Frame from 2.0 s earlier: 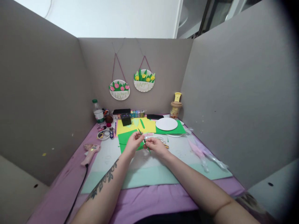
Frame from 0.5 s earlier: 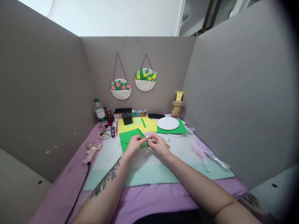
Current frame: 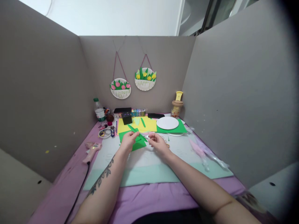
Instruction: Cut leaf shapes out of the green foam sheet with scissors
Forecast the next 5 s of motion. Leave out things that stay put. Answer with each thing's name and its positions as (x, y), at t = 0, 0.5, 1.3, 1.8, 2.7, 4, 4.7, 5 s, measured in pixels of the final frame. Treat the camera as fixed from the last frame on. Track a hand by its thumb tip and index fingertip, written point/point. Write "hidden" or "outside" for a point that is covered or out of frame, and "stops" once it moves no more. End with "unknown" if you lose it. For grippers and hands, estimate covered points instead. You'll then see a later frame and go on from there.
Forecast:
green leaf cutout: (136, 132) (139, 134) (142, 138) (144, 134) (141, 134) (143, 135) stops
left hand: (140, 132)/(134, 137) (142, 132)/(136, 137) (138, 130)/(133, 136) (142, 133)/(139, 136) (146, 135)/(140, 141) (147, 136)/(141, 141) (145, 134)/(139, 140) (135, 129)/(132, 133)
right hand: (149, 141)/(150, 138) (148, 141)/(150, 144) stops

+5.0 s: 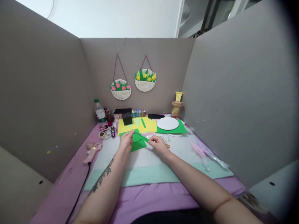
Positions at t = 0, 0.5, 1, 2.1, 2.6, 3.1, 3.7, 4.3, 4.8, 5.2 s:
green leaf cutout: (142, 138) (145, 145) (153, 137) (153, 137) (150, 139) (143, 133) (142, 133) (155, 119) (146, 124) (146, 122)
left hand: (135, 129)/(132, 134) (149, 138)/(152, 138) (151, 142)/(150, 144) (147, 142)/(147, 145) (148, 136)/(150, 142) (148, 136)/(145, 142) (144, 133)/(142, 138) (121, 128)/(120, 130) (131, 135)/(130, 135) (131, 143)/(131, 141)
right hand: (149, 141)/(152, 143) (155, 137)/(152, 136) (149, 140)/(150, 140) (156, 132)/(158, 135) (150, 141)/(149, 142) (147, 140)/(149, 144) (148, 139)/(149, 141) (153, 128)/(154, 129) (149, 127)/(149, 125) (148, 124)/(149, 124)

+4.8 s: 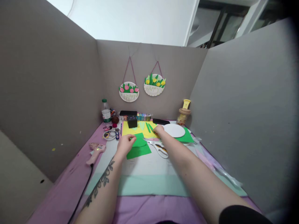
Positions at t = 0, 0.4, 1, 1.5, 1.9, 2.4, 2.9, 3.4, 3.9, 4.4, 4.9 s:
white-handled scissors: (159, 149) (159, 149) (159, 149) (159, 149) (158, 145) (163, 142) (169, 147) stops
long thin green offcut: (140, 146) (140, 146) (137, 140) (155, 140) (180, 136) stops
left hand: (137, 139)/(136, 138) (135, 147)/(136, 145) (130, 142)/(131, 143) (149, 148)/(149, 149) (144, 157)/(143, 148) (142, 151)/(142, 153) (140, 153)/(140, 156) (133, 154)/(131, 158) (130, 154)/(129, 158) (130, 155)/(129, 158) (131, 154)/(131, 156)
right hand: (154, 132)/(154, 130) (153, 128)/(154, 129) (157, 150)/(157, 145) (161, 137)/(161, 139) (158, 151)/(159, 145) (165, 146)/(164, 142) (149, 151)/(148, 153) (148, 152)/(148, 154) (148, 150)/(147, 152) stops

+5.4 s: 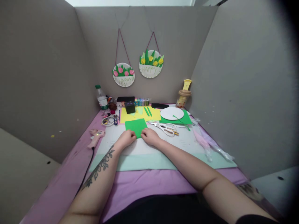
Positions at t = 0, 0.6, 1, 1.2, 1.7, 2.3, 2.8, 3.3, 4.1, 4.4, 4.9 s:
left hand: (135, 137)/(135, 139) (134, 137)/(135, 139) (129, 139)/(128, 141) (127, 140)/(125, 141) (126, 132)/(127, 135) (130, 138)/(131, 138) (135, 138)/(139, 140) (125, 134)/(129, 134) (132, 138)/(132, 137) (126, 140)/(127, 138) (126, 139)/(127, 138)
right hand: (142, 134)/(142, 136) (142, 134)/(143, 135) (145, 133)/(147, 133) (148, 133)/(150, 132) (152, 130)/(149, 131) (146, 134)/(144, 133) (149, 139)/(148, 139) (148, 136)/(144, 135) (145, 142)/(147, 139) (147, 140)/(150, 139) (130, 151)/(129, 140)

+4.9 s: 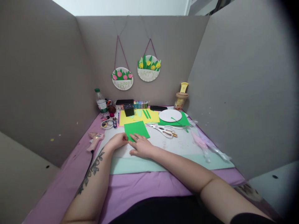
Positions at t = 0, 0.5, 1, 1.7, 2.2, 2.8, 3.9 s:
left hand: (125, 142)/(127, 141) (126, 142)/(128, 140) (133, 141)/(135, 141) (134, 139)/(135, 141) (128, 139)/(130, 142) (126, 139)/(130, 137) (122, 139)/(128, 138)
right hand: (129, 153)/(128, 142) (148, 140)/(150, 140) (143, 138)/(143, 139) (142, 138)/(140, 138) (146, 134)/(143, 134) (147, 134)/(146, 133) (152, 135)/(152, 137)

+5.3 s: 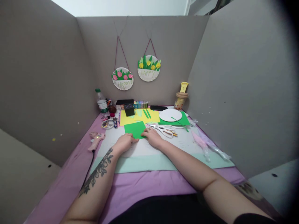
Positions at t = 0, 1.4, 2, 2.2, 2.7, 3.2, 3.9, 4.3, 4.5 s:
yellow and dark pencils: (170, 133) (170, 133) (170, 133) (170, 133) (170, 133) (162, 127) (175, 126) (191, 111) (180, 115)
left hand: (136, 141)/(138, 142) (127, 144)/(126, 144) (138, 139)/(136, 141) (132, 141)/(131, 144) (125, 145)/(126, 146) (125, 141)/(127, 143) (137, 137)/(138, 139) (134, 135)/(135, 137) (134, 135)/(135, 137)
right hand: (146, 136)/(140, 136) (148, 138)/(147, 139) (143, 139)/(140, 139) (138, 142)/(133, 140) (151, 138)/(148, 138) (163, 129)/(159, 127) (178, 129)/(174, 123) (194, 116)/(192, 113) (179, 117)/(179, 114)

